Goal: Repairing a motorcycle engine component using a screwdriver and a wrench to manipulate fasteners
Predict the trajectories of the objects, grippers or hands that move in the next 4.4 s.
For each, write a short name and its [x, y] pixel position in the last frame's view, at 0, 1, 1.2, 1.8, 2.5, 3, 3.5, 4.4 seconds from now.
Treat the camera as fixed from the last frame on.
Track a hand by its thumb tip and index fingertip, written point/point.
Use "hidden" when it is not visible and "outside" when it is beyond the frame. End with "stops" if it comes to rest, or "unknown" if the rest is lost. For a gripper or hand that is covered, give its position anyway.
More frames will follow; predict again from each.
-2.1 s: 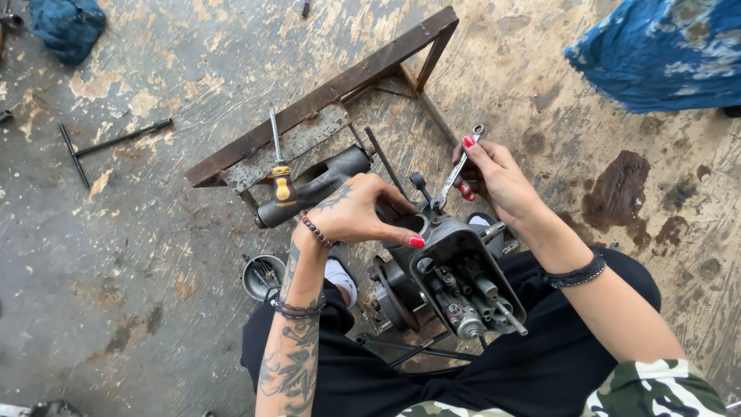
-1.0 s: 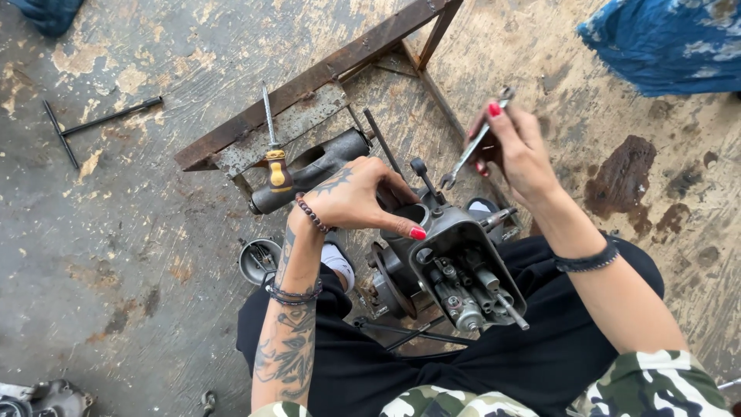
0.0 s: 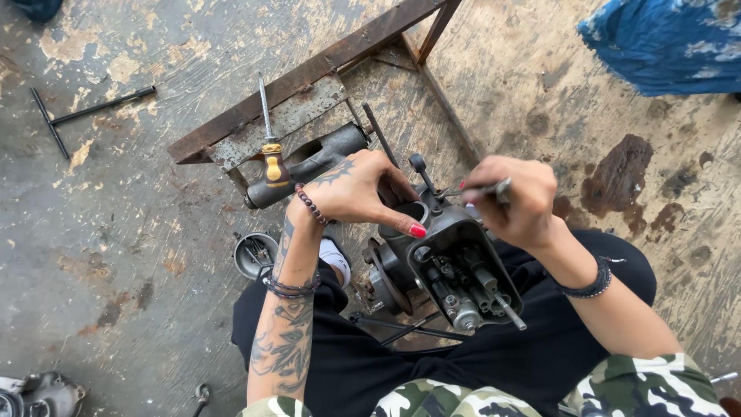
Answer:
silver combination wrench: [477, 191] [447, 162] [459, 153] [527, 202] [458, 151] [469, 212] [459, 152] [512, 141]
right hand: [462, 197]/[460, 188] [445, 132]/[437, 154] [461, 121]/[452, 145] [521, 196]/[534, 191] [464, 117]/[452, 145] [452, 215]/[457, 204] [473, 114]/[457, 147] [518, 120]/[497, 141]

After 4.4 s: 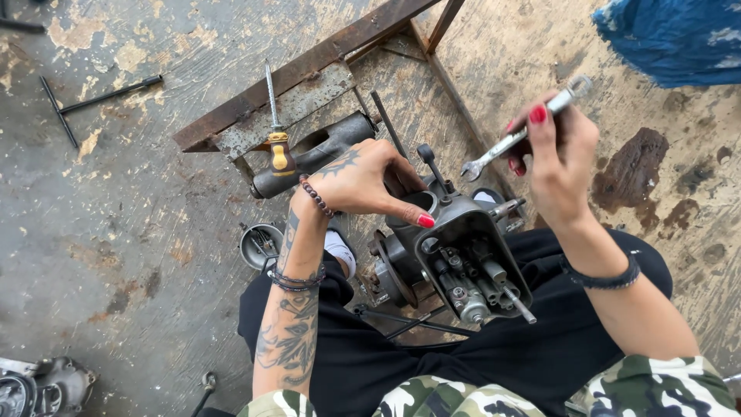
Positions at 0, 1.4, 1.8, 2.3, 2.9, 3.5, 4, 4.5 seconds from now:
silver combination wrench: [524, 130] [460, 144] [464, 142] [466, 144] [466, 161] [463, 221] [505, 128] [472, 147]
right hand: [532, 107]/[509, 129] [461, 117]/[451, 138] [467, 114]/[456, 137] [467, 115]/[456, 139] [475, 132]/[460, 154] [442, 226]/[456, 210] [526, 101]/[504, 125] [480, 118]/[465, 144]

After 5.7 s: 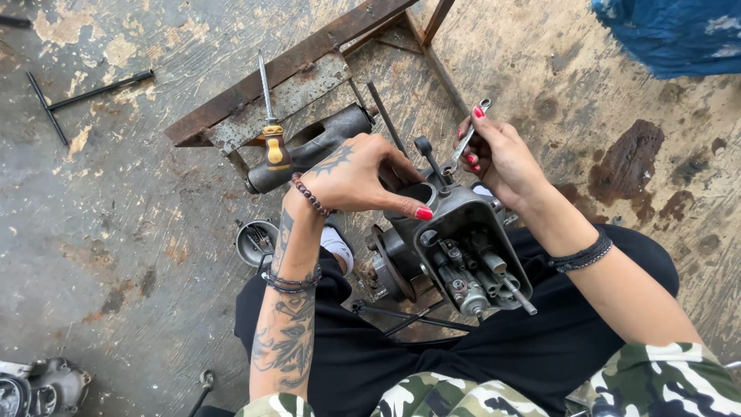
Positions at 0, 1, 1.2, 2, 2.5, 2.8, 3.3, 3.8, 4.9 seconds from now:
silver combination wrench: [467, 138] [469, 205] [484, 180] [455, 145] [469, 136] [474, 134] [484, 138] [492, 145] [488, 152]
left hand: [431, 219]/[426, 183] [430, 223]/[424, 188] [430, 223]/[425, 186] [431, 224]/[426, 189] [432, 225]/[426, 189] [432, 222]/[426, 189] [434, 220]/[425, 189] [446, 211]/[427, 191] [447, 205]/[421, 196]
right hand: [476, 108]/[459, 136] [445, 202]/[460, 195] [469, 181]/[467, 178] [451, 116]/[447, 142] [469, 105]/[458, 132] [482, 103]/[465, 133] [492, 106]/[478, 135] [502, 91]/[489, 147] [522, 93]/[485, 150]

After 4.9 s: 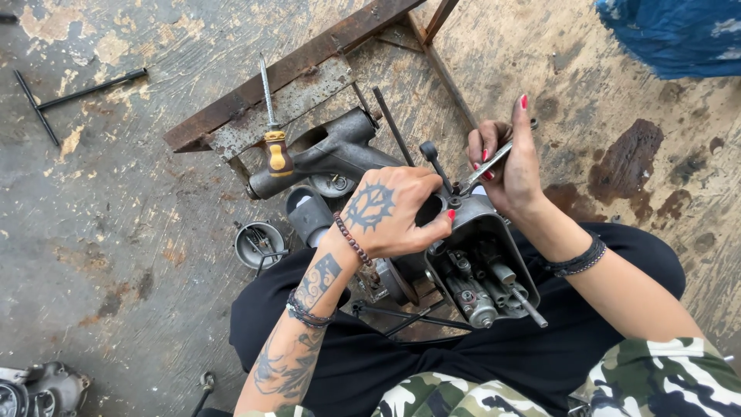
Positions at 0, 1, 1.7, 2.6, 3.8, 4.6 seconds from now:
silver combination wrench: [496, 159] [511, 150] [486, 152] [502, 156] [502, 158] [497, 153]
right hand: [531, 100]/[493, 157] [530, 97]/[505, 149] [506, 95]/[481, 152] [580, 83]/[552, 127] [548, 85]/[561, 128] [541, 69]/[551, 113]

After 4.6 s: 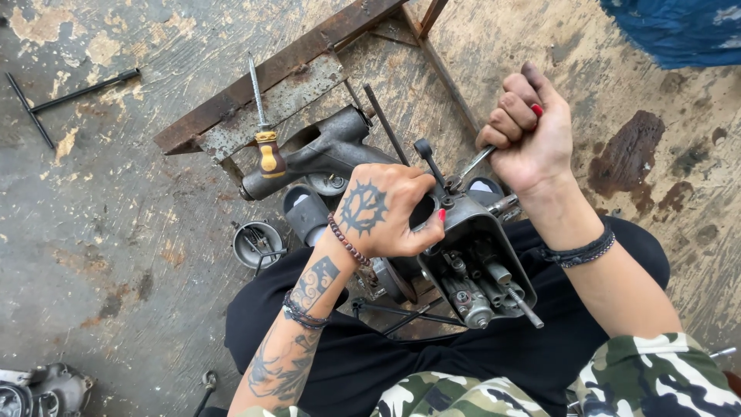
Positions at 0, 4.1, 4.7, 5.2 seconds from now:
silver combination wrench: [489, 149] hidden [591, 245] [604, 258]
left hand: [442, 221]/[414, 207] [447, 128]/[452, 114] [420, 213]/[418, 178] [422, 216]/[407, 179]
right hand: [532, 63]/[542, 108] [465, 154]/[487, 168] [687, 205]/[663, 242] [681, 207]/[667, 252]

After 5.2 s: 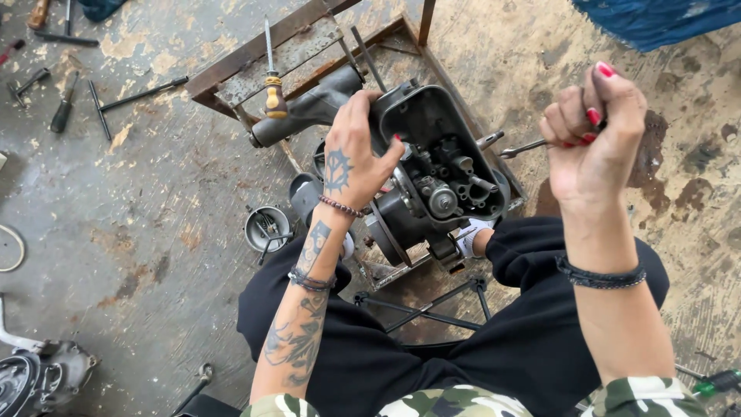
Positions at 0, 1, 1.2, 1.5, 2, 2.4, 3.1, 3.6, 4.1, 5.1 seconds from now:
silver combination wrench: [549, 141] [536, 135] [536, 136] [538, 136] [538, 137] [531, 138] [536, 139] [538, 139] [527, 140] [423, 15]
left hand: [398, 136]/[383, 100] [458, 223]/[454, 145] [450, 226]/[448, 184] [452, 213]/[445, 190] [451, 203]/[448, 201] [435, 198]/[434, 200] [391, 130]/[375, 140] [403, 132]/[389, 133] [471, 143]/[460, 157] [321, 23]/[318, 13]
right hand: [600, 75]/[599, 122] [622, 56]/[609, 105] [620, 56]/[607, 106] [622, 56]/[608, 107] [622, 57]/[608, 108] [618, 60]/[603, 108] [625, 63]/[604, 110] [638, 64]/[608, 109] [618, 54]/[605, 107] [444, 21]/[431, 6]

